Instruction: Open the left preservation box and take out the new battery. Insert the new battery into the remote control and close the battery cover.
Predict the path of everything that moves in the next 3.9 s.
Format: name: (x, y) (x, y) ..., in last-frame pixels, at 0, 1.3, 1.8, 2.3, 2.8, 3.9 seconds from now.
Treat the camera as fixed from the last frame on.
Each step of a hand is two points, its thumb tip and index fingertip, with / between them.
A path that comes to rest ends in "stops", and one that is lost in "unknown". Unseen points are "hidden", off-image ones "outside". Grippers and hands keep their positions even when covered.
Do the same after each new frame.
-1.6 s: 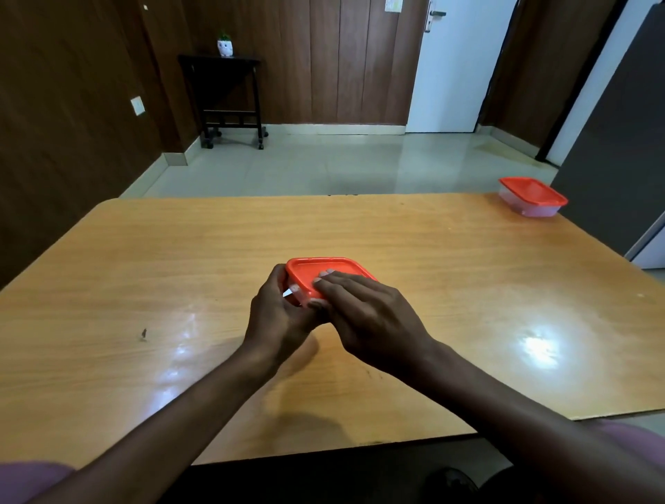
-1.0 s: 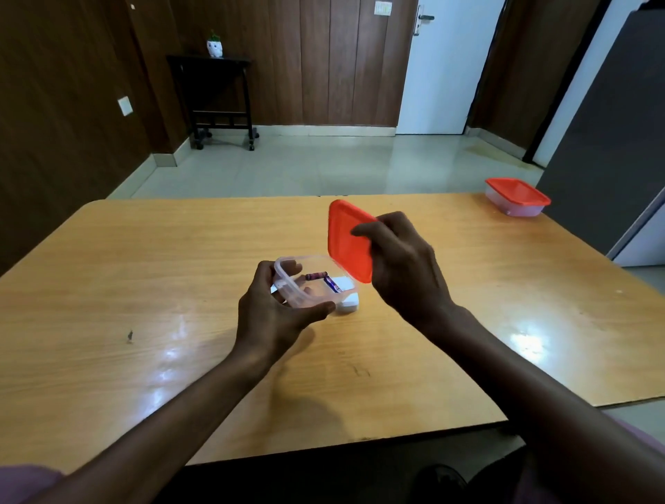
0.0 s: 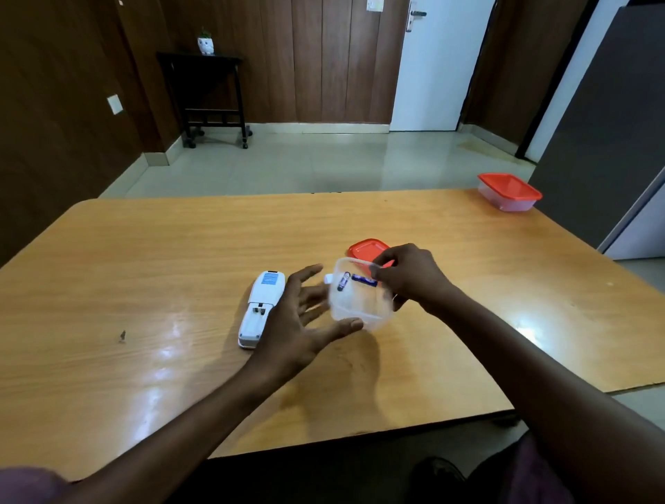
clear plastic box: (361, 294) (386, 313) stops
blue battery: (365, 281) (358, 285) (320, 316) (323, 318) (323, 318) hidden
left hand: (358, 330)/(329, 273) (270, 354)/(258, 287) (255, 357)/(255, 291) (257, 359)/(255, 292) (257, 360)/(255, 293) (255, 350)/(253, 290)
right hand: (376, 272)/(373, 273) (366, 286)/(367, 282) (322, 313)/(328, 312) (380, 308)/(379, 306) (377, 311)/(370, 297) (272, 328)/(261, 333)

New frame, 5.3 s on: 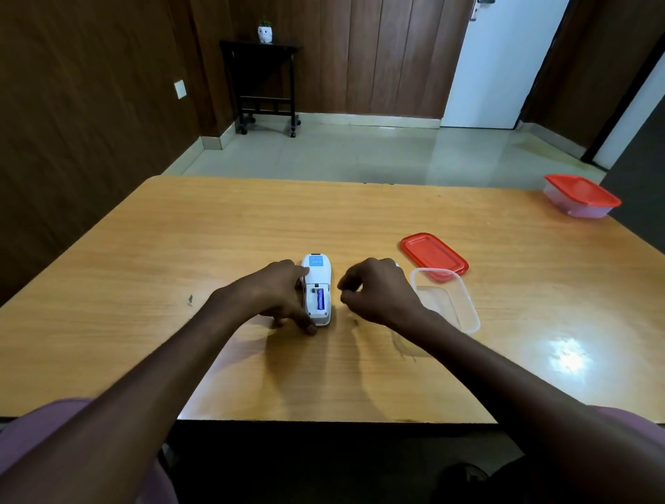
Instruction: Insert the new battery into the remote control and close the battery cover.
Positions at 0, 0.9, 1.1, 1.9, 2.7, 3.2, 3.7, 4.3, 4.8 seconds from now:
white remote control: (317, 289) (315, 290) (315, 289) (316, 289) (316, 289) (314, 289) (316, 288) (318, 283) (349, 269)
white battery cover: (392, 278) (392, 278) (392, 278) (392, 278) (358, 282) (333, 285) (316, 304) (318, 297) (343, 290)
left hand: (315, 332)/(310, 271) (314, 333)/(308, 281) (316, 332)/(308, 275) (314, 331)/(307, 286) (314, 335)/(306, 287) (300, 328)/(307, 298) (293, 290)/(313, 288) (325, 299)/(322, 278) (347, 298)/(348, 262)
right hand: (353, 294)/(341, 292) (327, 290)/(320, 288) (326, 294)/(314, 288) (317, 290)/(313, 276) (372, 299)/(359, 256) (322, 309)/(330, 273) (314, 321)/(304, 290) (320, 319)/(326, 279) (338, 328)/(352, 220)

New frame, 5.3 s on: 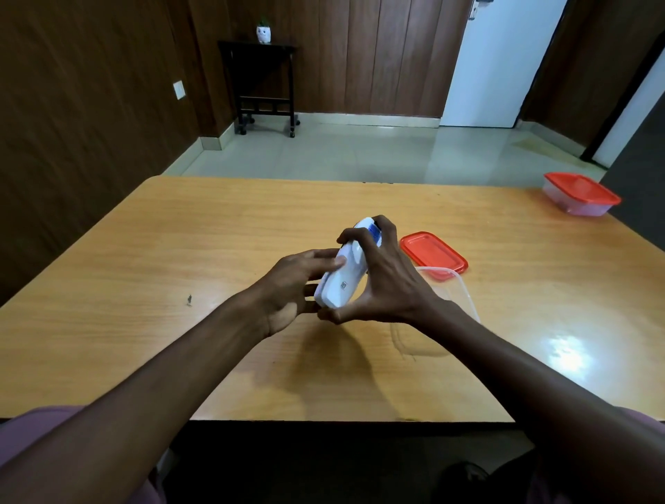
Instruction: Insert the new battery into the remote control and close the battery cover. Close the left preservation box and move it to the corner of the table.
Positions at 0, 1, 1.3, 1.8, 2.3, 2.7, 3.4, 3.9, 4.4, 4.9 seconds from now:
red plastic lid: (433, 255) (433, 255) (433, 255) (433, 255) (433, 255) (433, 255) (435, 221) (404, 255) (407, 292) (402, 305)
clear plastic box: (449, 294) (449, 294) (449, 294) (449, 294) (449, 294) (449, 294) (449, 294) (444, 300) (441, 304) (390, 321)
white remote control: (348, 264) (348, 267) (348, 267) (375, 239) (375, 239) (382, 235) stops
left hand: (344, 263)/(348, 258) (343, 260)/(338, 247) (343, 259)/(338, 247) (337, 288)/(333, 269) (338, 294)/(329, 277) (338, 294)/(330, 276) (342, 293)/(333, 280) (372, 268)/(375, 258) (371, 293)/(361, 281) (372, 309)/(353, 291)
right hand: (326, 319)/(340, 240) (332, 283)/(358, 246) (332, 284)/(359, 246) (366, 248)/(383, 239) (369, 242)/(381, 232) (383, 222)/(410, 232) (415, 241)/(443, 216) (387, 257)/(379, 272) (458, 298)/(458, 300) (412, 306)/(404, 294)

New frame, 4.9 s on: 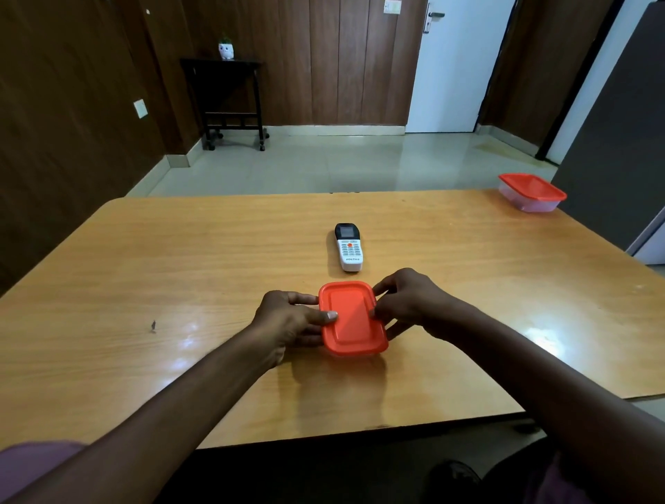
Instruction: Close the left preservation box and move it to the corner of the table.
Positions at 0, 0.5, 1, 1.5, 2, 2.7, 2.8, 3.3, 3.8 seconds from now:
red plastic lid: (352, 317) (337, 301) (339, 307) (333, 276) (334, 276) (317, 299) (306, 302) (77, 358) outside
clear plastic box: (353, 330) (339, 313) hidden hidden hidden hidden hidden (174, 346) outside
left hand: (339, 319)/(321, 303) (323, 288)/(313, 276) (322, 274)/(314, 263) (305, 286)/(294, 275) (304, 281)/(293, 270) (298, 282)/(289, 273) (294, 281)/(286, 272) (151, 333)/(159, 318) outside
right hand: (379, 312)/(371, 301) (364, 307)/(364, 297) (358, 275)/(362, 268) (368, 278)/(369, 273) (371, 271)/(377, 264) (347, 294)/(354, 293) (341, 295)/(347, 292) (210, 326)/(224, 295) outside

